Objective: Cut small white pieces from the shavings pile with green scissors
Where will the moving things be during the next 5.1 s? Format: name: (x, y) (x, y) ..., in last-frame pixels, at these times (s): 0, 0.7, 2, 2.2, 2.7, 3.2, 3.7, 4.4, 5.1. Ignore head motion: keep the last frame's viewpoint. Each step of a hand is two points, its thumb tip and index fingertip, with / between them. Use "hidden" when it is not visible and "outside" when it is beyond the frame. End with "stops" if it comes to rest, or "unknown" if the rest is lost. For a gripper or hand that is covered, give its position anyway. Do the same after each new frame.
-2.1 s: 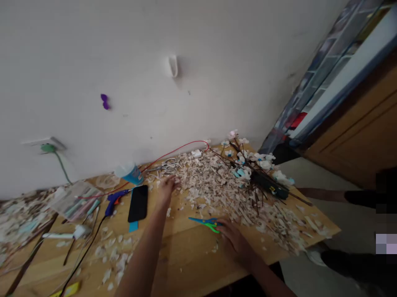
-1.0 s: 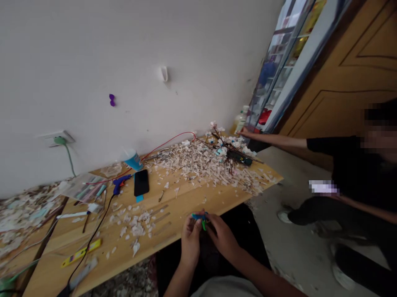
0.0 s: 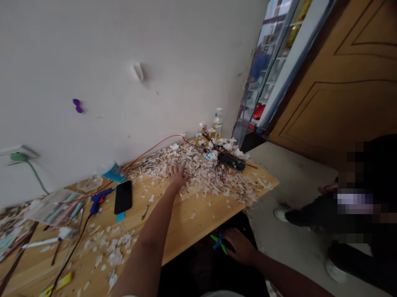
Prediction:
green and blue scissors: (220, 243) (223, 242) (223, 241) (223, 242) (221, 241) (231, 249) (209, 247) (193, 238) (193, 242)
small white shaving: hidden hidden hidden hidden hidden hidden (177, 253) (168, 244) (175, 248)
left hand: (190, 176)/(185, 165) (164, 165)/(162, 157) (186, 176)/(186, 174) (175, 175)/(177, 170) (184, 170)/(186, 165) unknown
right hand: (226, 248)/(221, 238) (230, 249)/(223, 238) (230, 247)/(224, 237) (231, 248)/(223, 237) (229, 248)/(222, 237) (234, 252)/(228, 244) (216, 257)/(210, 239) (204, 244)/(198, 232) (204, 246)/(199, 236)

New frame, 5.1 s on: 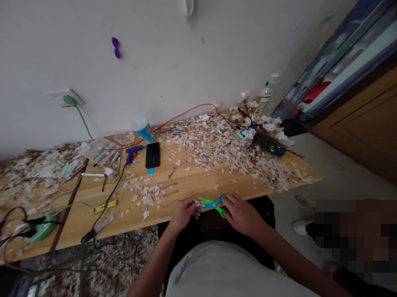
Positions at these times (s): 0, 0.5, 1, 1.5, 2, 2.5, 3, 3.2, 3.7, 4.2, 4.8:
green and blue scissors: (214, 205) (215, 206) (248, 184) (255, 180) (227, 187) (224, 192) (222, 191) (222, 191) (229, 190) (216, 212) (216, 212)
thin white shaving strip: hidden (241, 189) (241, 189) (230, 193) (220, 198) (214, 197) (213, 202) (210, 201) (206, 200) (210, 215) (193, 190)
left hand: (202, 203)/(201, 207) (202, 204)/(204, 207) (190, 193)/(190, 187) (225, 230)/(233, 226) (215, 205)/(214, 199) (210, 199)/(208, 197) (214, 203)/(213, 197) (209, 200)/(209, 199) (203, 200)/(203, 197) (205, 210)/(207, 200) (194, 193)/(191, 190)
right hand: (225, 211)/(220, 202) (224, 211)/(220, 201) (245, 191)/(250, 185) (244, 185)/(251, 181) (226, 194)/(228, 186) (217, 197)/(220, 189) (214, 202)/(216, 195) (214, 202)/(216, 196) (222, 201)/(223, 195) (219, 222)/(215, 213) (215, 226)/(215, 215)

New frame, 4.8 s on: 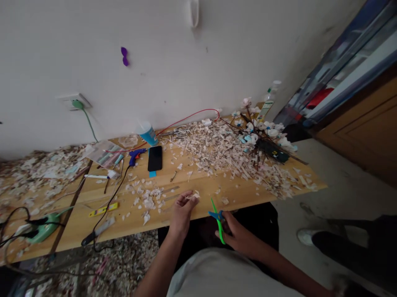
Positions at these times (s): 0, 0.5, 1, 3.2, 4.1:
green and blue scissors: (218, 218) (212, 212) (217, 217) hidden (232, 220)
thin white shaving strip: (195, 195) (197, 200) (206, 211) hidden hidden
left hand: (196, 198)/(193, 194) (207, 203)/(197, 196) (216, 219)/(210, 213) (218, 169)/(218, 164) (187, 168)/(183, 167)
right hand: (216, 232)/(217, 220) (211, 222)/(214, 221) (219, 222)/(216, 222) unknown

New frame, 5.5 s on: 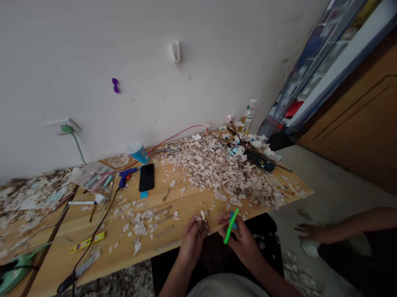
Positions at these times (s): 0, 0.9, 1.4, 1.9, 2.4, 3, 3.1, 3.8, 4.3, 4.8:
green and blue scissors: (231, 224) (286, 233) (216, 215) (210, 213) (210, 212) (207, 219) (206, 221) (209, 222) (211, 219) (208, 221)
broad white shaving piece: (203, 218) (188, 211) (198, 215) (201, 218) (200, 220) (199, 222) (198, 222) (199, 224) (201, 226) (198, 222)
left hand: (203, 221)/(203, 222) (184, 213)/(186, 214) (194, 218)/(198, 218) (196, 220)/(201, 218) (196, 219)/(199, 216) (198, 223)/(193, 213) (200, 224)/(194, 214) (200, 224)/(196, 216) (202, 225)/(199, 220) (198, 223)/(195, 216)
right hand: (225, 231)/(227, 219) (279, 233)/(281, 227) (207, 225)/(213, 213) (202, 224)/(209, 212) (203, 224)/(209, 214) (204, 229)/(208, 218) (204, 230)/(208, 219) (203, 233)/(207, 219) (206, 230)/(210, 216) (202, 232)/(206, 220)

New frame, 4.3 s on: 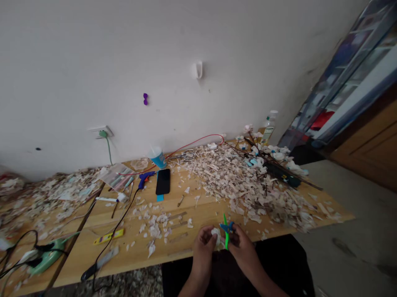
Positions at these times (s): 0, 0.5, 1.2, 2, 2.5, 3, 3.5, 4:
green and blue scissors: (226, 229) (223, 230) (238, 230) (228, 242) (225, 236) (225, 236) (228, 236) (230, 240)
broad white shaving piece: (216, 234) (213, 230) (213, 226) (208, 215) (212, 218) (216, 221) (217, 225) (217, 226)
left hand: (217, 234)/(213, 228) (214, 230)/(209, 223) (217, 227)/(210, 219) (210, 215)/(201, 205) (214, 219)/(210, 215) (218, 223)/(214, 221) (220, 225)/(215, 222) (219, 226)/(217, 226)
right hand: (222, 239)/(225, 226) (217, 241)/(221, 229) (230, 233)/(232, 228) (228, 254)/(229, 252) (230, 250)/(229, 240) (226, 249)/(226, 244) (234, 247)/(231, 240) (234, 256)/(233, 243)

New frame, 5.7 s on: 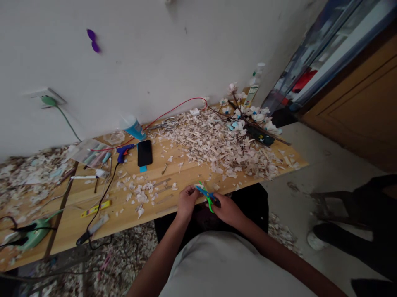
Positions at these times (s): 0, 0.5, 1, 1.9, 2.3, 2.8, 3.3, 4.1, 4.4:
left hand: (201, 188)/(201, 189) (200, 187)/(201, 192) (201, 192)/(203, 194) (204, 193)/(201, 191) (205, 196)/(201, 191) (202, 192)/(200, 188) stops

